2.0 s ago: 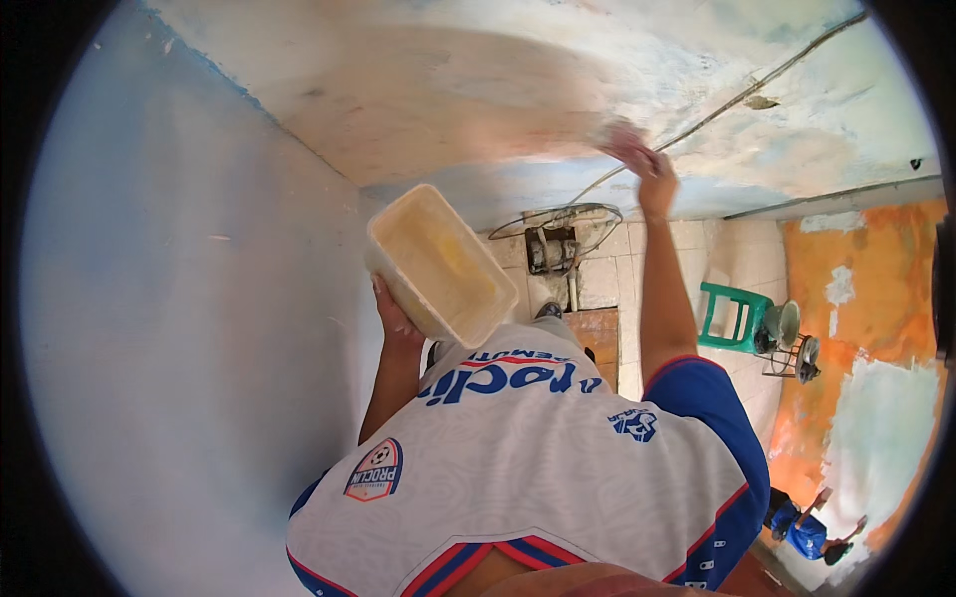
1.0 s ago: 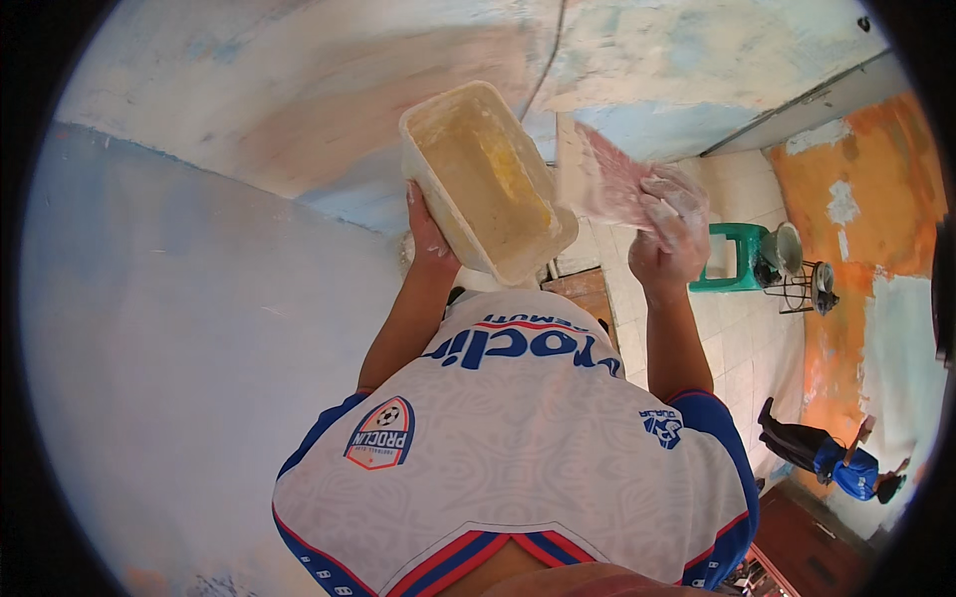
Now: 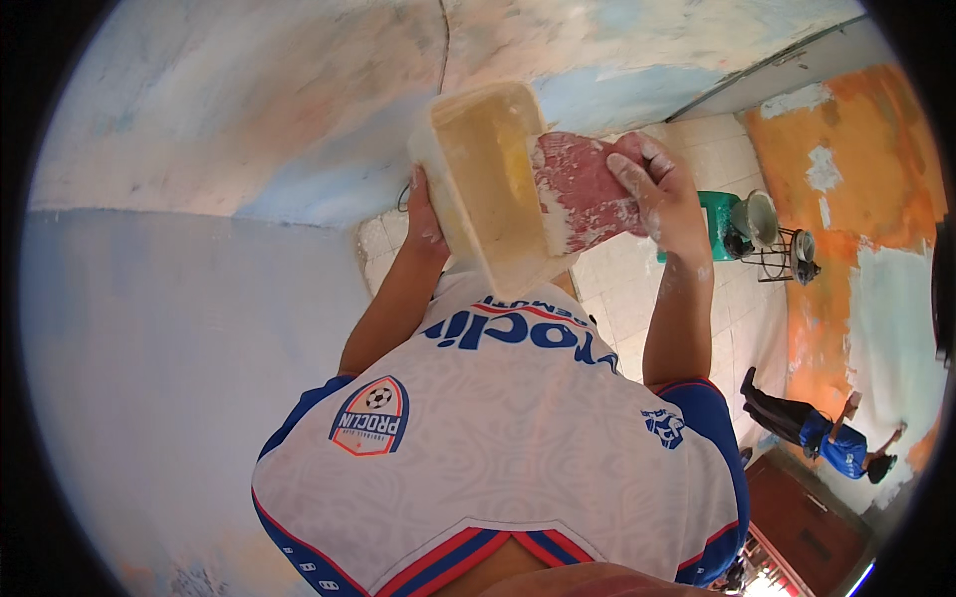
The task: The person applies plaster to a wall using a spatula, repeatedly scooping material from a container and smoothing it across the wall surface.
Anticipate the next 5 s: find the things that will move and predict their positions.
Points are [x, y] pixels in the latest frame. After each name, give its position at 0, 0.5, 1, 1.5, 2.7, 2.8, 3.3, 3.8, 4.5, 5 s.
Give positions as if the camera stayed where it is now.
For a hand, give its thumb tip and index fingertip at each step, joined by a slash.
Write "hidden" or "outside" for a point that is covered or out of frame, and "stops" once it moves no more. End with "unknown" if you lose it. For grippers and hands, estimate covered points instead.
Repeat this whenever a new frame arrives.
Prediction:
white rectangular plastic tub: [490, 187] [527, 142] [559, 159] [657, 130] [705, 70] [709, 74] [697, 104] hidden hidden hidden
red plaster spatula: [589, 190] [660, 93] [650, 108] [745, 111] [777, 82] [777, 88] [794, 102] [781, 125] [784, 141] [787, 144]
left hand: [412, 162]/[458, 143] [464, 116]/[495, 114] [506, 134]/[525, 133] [620, 103]/[626, 99] [681, 65]/[667, 46] [687, 73]/[669, 48] [673, 95]/[673, 75] unknown
right hand: [615, 159]/[609, 160] [693, 83]/[687, 83] [662, 90]/[654, 70] [744, 99]/[738, 85] [776, 85]/[776, 71] [780, 96]/[778, 82] [801, 110]/[800, 95] [785, 133]/[780, 116] [787, 144]/[781, 130] [790, 142]/[781, 129]

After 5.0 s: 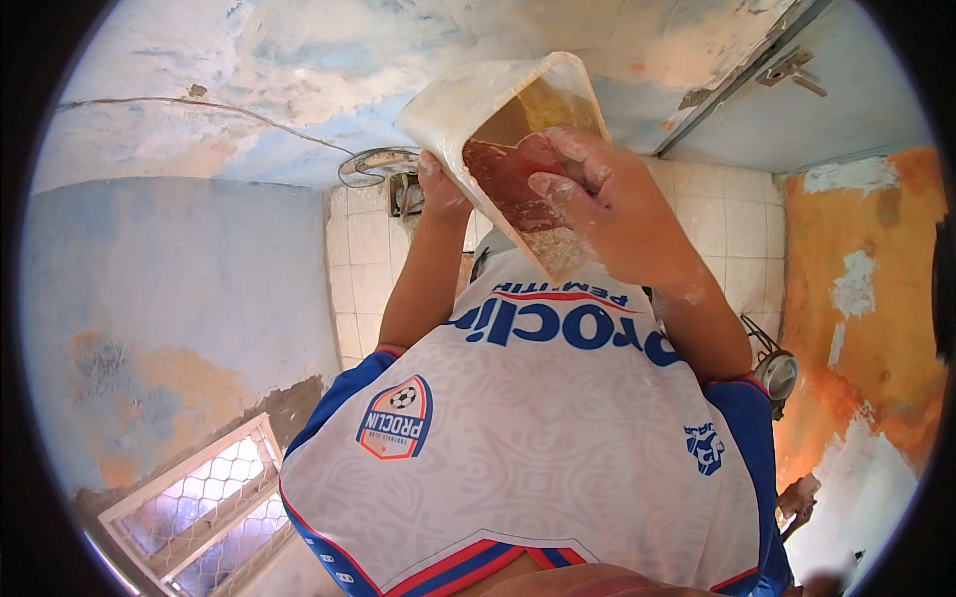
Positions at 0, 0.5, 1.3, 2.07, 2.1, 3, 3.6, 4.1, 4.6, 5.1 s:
white rectangular plastic tub: hidden [506, 146] [538, 129] [545, 137] [546, 138] [536, 153] [522, 139] [478, 110] [447, 116] [414, 123]
red plaster spatula: [526, 187] [545, 174] [613, 117] [617, 121] [620, 119] [709, 80] [638, 56] [541, 7] [504, 7] [438, 22]
right hand: [539, 182]/[523, 153] [591, 158]/[572, 133] [675, 161]/[653, 154] [669, 185]/[645, 164] [671, 185]/[647, 163] [754, 125]/[739, 104] [689, 82]/[691, 64] [616, 18]/outside [531, 20]/outside outside

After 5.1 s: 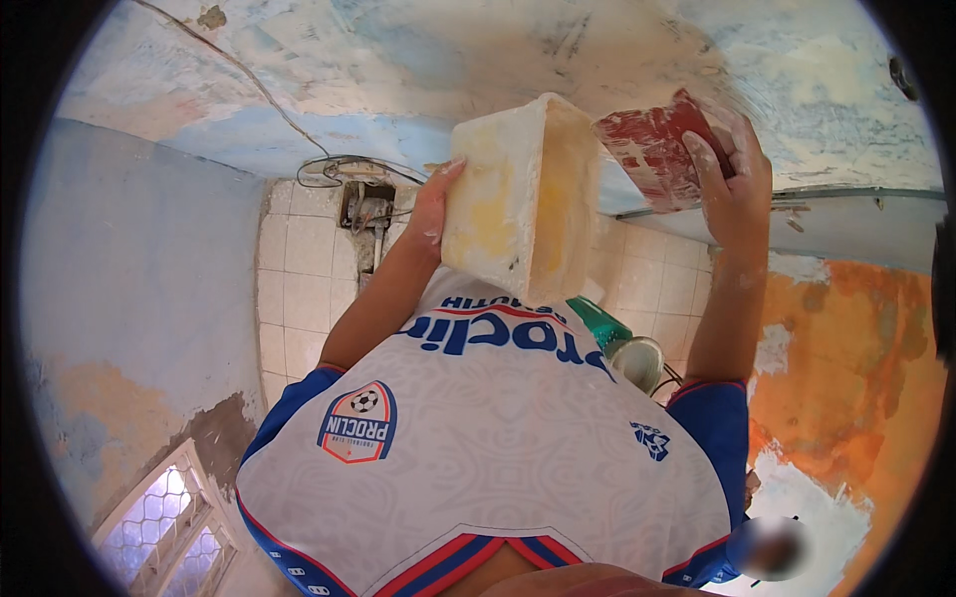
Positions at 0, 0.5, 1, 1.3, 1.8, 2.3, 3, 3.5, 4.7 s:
white rectangular plastic tub: [523, 197] [556, 203] [618, 190] [641, 188] [658, 183] [662, 182] stops
red plaster spatula: [662, 151] [687, 133] [739, 148] [749, 156] [756, 165] [770, 166] [761, 192] [786, 159] [786, 157]
left hand: [460, 160]/[493, 158] [494, 162]/[505, 145] [574, 148]/[574, 134] [606, 150]/[606, 136] [622, 147]/[620, 131] [631, 150]/[615, 125] [638, 147]/[622, 120] [626, 146]/[610, 122] [635, 149]/[615, 120]
right hand: [695, 137]/[692, 103] [703, 113]/[684, 83] [750, 120]/[732, 92] [757, 133]/[741, 110] [761, 134]/[746, 112] [779, 145]/[765, 121] [775, 179]/[757, 158] [802, 152]/[797, 121] [802, 143]/[795, 119]

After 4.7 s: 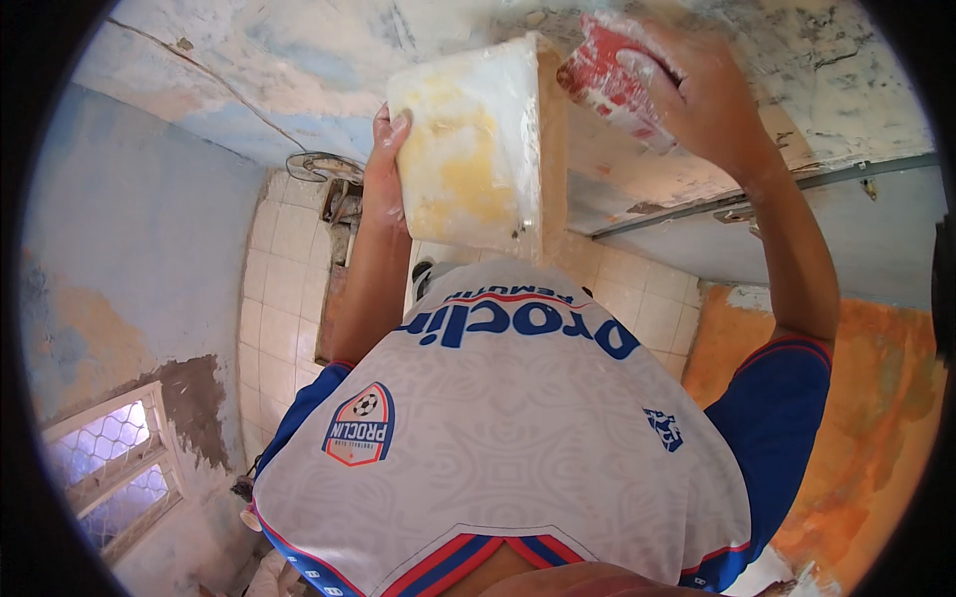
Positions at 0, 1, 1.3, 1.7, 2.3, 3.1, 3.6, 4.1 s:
white rectangular plastic tub: [481, 146] [479, 150] [475, 152] [470, 155] [473, 163] [490, 169] [489, 146] [490, 142]
red plaster spatula: [617, 81] [606, 140] [581, 183] [607, 118] [583, 138] [590, 139] [581, 185] [586, 170]
left hand: [410, 117]/[419, 96] [389, 122]/[430, 107] unknown
right hand: [640, 55]/[615, 24] [647, 114]/[595, 77] [610, 157]/[572, 110] [635, 95]/[600, 53] [597, 97]/[562, 75] [596, 107]/[569, 92] [571, 146]/[552, 128] [584, 133]/[559, 114]

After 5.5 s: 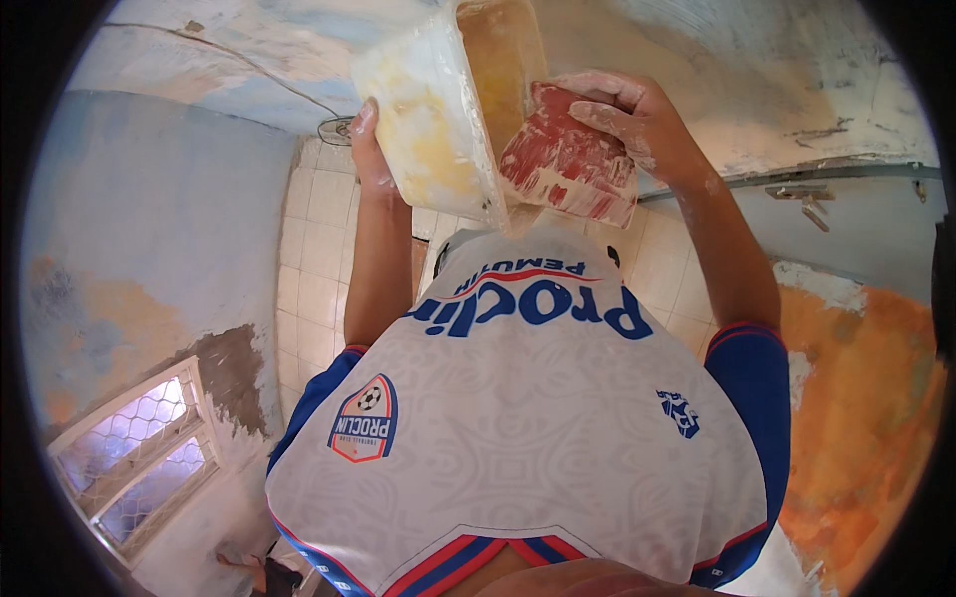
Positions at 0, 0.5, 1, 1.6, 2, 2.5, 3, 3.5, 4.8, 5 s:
white rectangular plastic tub: [454, 112] [325, 147] [325, 148] [359, 157] [372, 154] [466, 124] [589, 128] [578, 107] [524, 111] [531, 112]
red plaster spatula: [571, 160] [445, 95] [384, 162] [376, 197] [385, 169] [592, 113] [731, 134] [834, 175] [813, 154] [851, 162]
left hand: [367, 102]/[403, 76] [258, 173]/[290, 137] [276, 152]/[309, 127] [312, 153]/[347, 132] [322, 151]/[360, 130] [407, 115]/[455, 108] [531, 108]/[576, 107] [522, 99]/[569, 98] [482, 109]/[520, 101] [498, 106]/[531, 103]
right hand: [574, 109]/[551, 90] [467, 79]/[445, 56] [390, 179]/[405, 147] [381, 217]/[397, 181] [387, 188]/[416, 140] [612, 140]/[630, 113] [741, 161]/[750, 140] [825, 194]/[835, 181] [788, 150]/[813, 153] [829, 157]/[851, 163]

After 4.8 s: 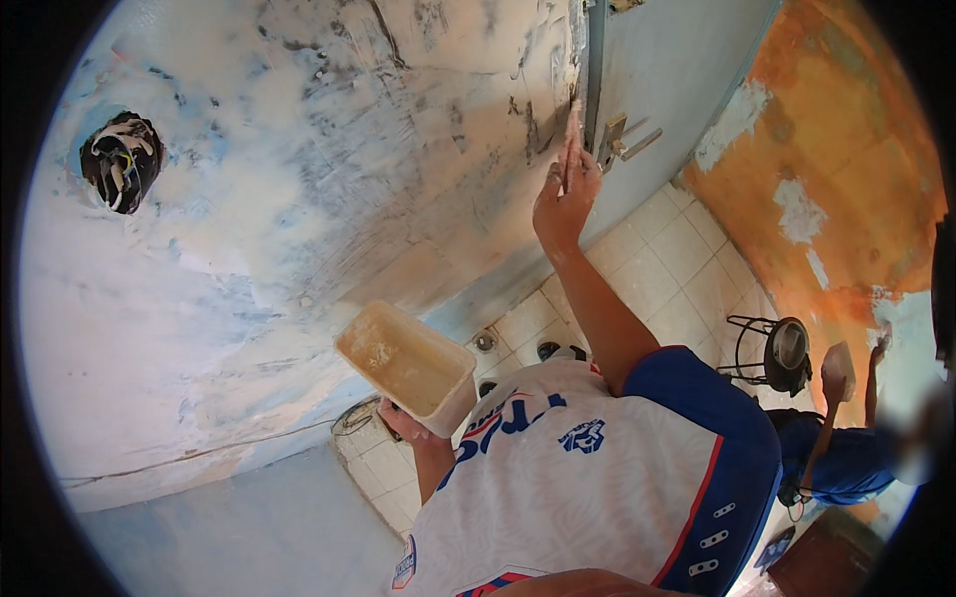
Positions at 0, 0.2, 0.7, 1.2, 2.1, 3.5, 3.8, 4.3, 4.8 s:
white rectangular plastic tub: [409, 367] [412, 365] [414, 362] [419, 359] [418, 371] [427, 374] [399, 390] [374, 423] [370, 438]
red plaster spatula: [572, 142] [585, 113] [592, 112] [595, 107] [580, 130] [477, 179] [562, 91] [572, 176] [574, 128]
left hand: [389, 391]/[401, 364] [393, 383]/[406, 361] [392, 387]/[406, 362] [404, 380]/[410, 357] [397, 397]/[409, 372] [401, 401]/[415, 375] [388, 414]/[394, 385] [360, 443]/[365, 418] [357, 461]/[360, 435]
right hand: [557, 170]/[571, 141] [571, 141]/[586, 112] [585, 146]/[595, 113] [591, 139]/[599, 106] [587, 159]/[586, 134] [496, 212]/[487, 173] [551, 143]/[560, 105] [584, 168]/[581, 166] [595, 105]/[579, 113]

